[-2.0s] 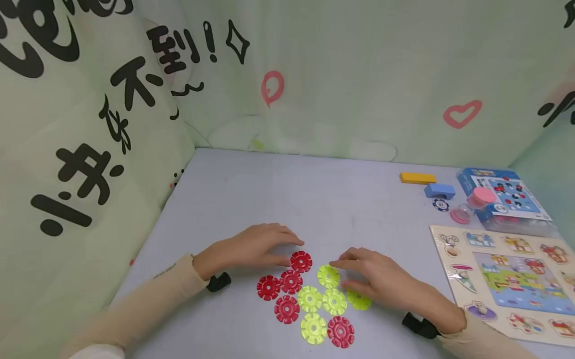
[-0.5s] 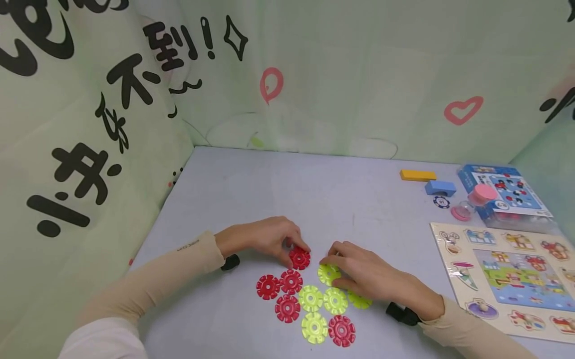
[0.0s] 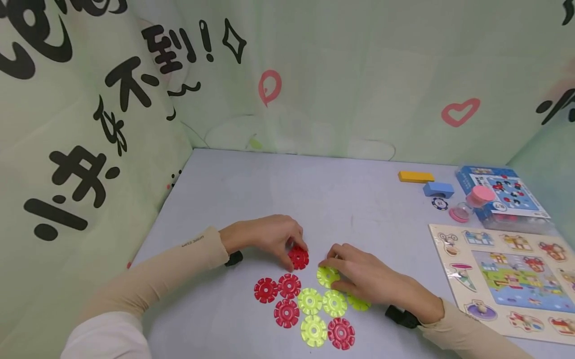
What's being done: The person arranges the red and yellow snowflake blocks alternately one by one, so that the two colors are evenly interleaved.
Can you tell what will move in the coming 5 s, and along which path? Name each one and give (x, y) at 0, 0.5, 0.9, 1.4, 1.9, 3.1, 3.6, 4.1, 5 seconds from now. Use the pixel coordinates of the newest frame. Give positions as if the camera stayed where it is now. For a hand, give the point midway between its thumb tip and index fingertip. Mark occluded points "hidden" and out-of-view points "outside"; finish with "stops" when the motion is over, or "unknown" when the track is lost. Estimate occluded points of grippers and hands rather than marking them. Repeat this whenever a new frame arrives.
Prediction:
red snowflake block: (298, 258) (251, 204) (226, 194) (227, 192) (227, 193) (226, 193) (226, 193) (226, 193) (231, 190)
yellow snowflake block: (328, 276) (328, 276) (328, 276) (327, 274) (328, 272) (247, 196) stops
left hand: (309, 260) (263, 208) (238, 195) (238, 193) (238, 194) (237, 193) (237, 193) (238, 193) (255, 193)
right hand: (332, 276) (331, 276) (332, 275) (331, 274) (330, 272) (256, 198) (251, 194) (261, 205) (290, 281)

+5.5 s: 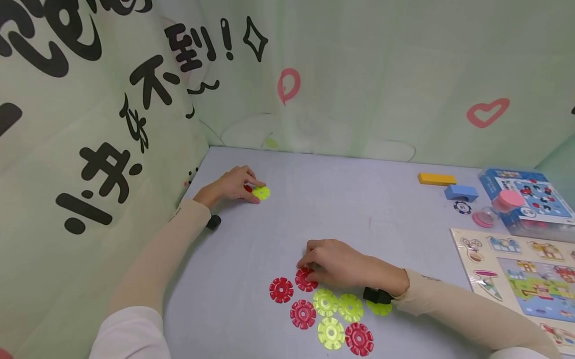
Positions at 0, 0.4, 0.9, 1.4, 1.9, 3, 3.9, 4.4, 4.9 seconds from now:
red snowflake block: (306, 279) (307, 278) (305, 267) (284, 198) stops
yellow snowflake block: (325, 303) (325, 303) (325, 303) (325, 303) (325, 303) (325, 303) (331, 305) (320, 225) (297, 197)
left hand: (271, 192) (271, 193) (271, 193) (271, 193) (271, 193) (289, 193) stops
right hand: (309, 276) (310, 281) (308, 269) (290, 202) (283, 196) (332, 302) (331, 308) (322, 227) (301, 198)

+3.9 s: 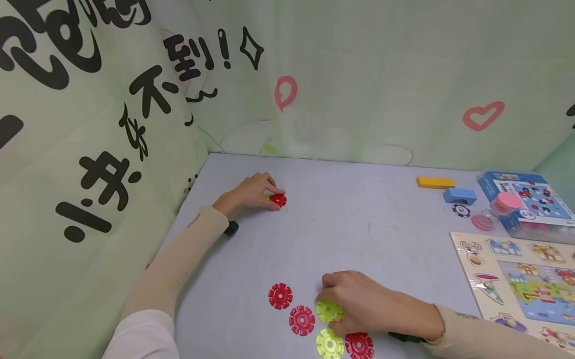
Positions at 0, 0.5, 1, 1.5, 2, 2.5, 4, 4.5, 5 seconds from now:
yellow snowflake block: (330, 310) (317, 230) (295, 201) stops
red snowflake block: (302, 320) (302, 320) (302, 320) (302, 320) (302, 320) (302, 322) (317, 244) (317, 205) (315, 206)
left hand: (290, 200) (290, 200) (290, 199) (290, 199) (303, 202) (305, 203) (304, 202) (304, 202) (316, 205)
right hand: (329, 313) (320, 231) (300, 202) (300, 204) (305, 310) (305, 321) (321, 247) (322, 206) (322, 206)

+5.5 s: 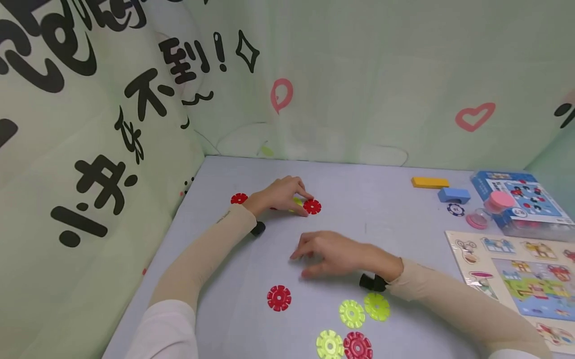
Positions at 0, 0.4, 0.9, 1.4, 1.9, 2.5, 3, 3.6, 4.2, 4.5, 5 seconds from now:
yellow snowflake block: (352, 313) (352, 313) (352, 313) (353, 308) (353, 306) (339, 210) (332, 208) stops
left hand: (318, 206) (320, 207) (319, 206) (319, 206) (319, 206) (319, 206) (319, 206) (338, 208) stops
right hand: (305, 264) (282, 299) (334, 303) (349, 312) (349, 307) (341, 214) (334, 209) (339, 238) (284, 301) (286, 303) (291, 307)

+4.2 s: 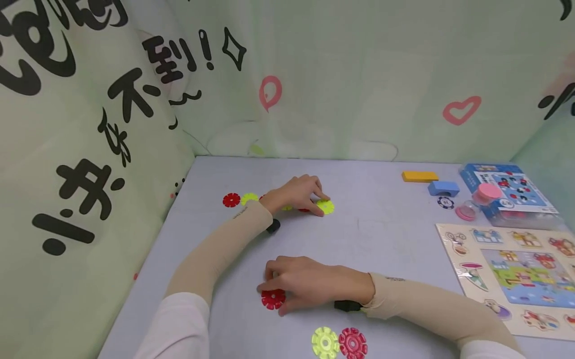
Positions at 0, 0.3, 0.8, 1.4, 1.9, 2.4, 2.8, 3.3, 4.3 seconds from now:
red snowflake block: (273, 297) (276, 298) (281, 302) (331, 249) (344, 207) stops
left hand: (334, 207) (333, 206) (334, 207) (334, 207) (334, 207) (333, 207) (339, 207) (354, 210) (354, 210)
right hand: (278, 300) (280, 302) (285, 306) (332, 252) (347, 209) (348, 211) (363, 268) (370, 299) (367, 307)

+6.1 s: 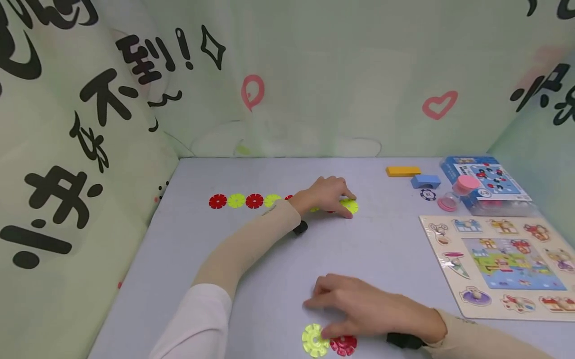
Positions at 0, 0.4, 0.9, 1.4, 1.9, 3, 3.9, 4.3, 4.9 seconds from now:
red snowflake block: (343, 342) (343, 342) (348, 342) (351, 344) (373, 226) (365, 207) stops
yellow snowflake block: (315, 340) (315, 340) (315, 340) (315, 340) (315, 340) (315, 340) (317, 345) (324, 349) (393, 216)
left hand: (360, 208) (360, 209) (361, 209) (361, 209) (361, 209) (361, 208) (374, 208) stops
right hand: (320, 315) (318, 340) (344, 344) (344, 348) (373, 229) (362, 224) (319, 347) (324, 350) (392, 218)

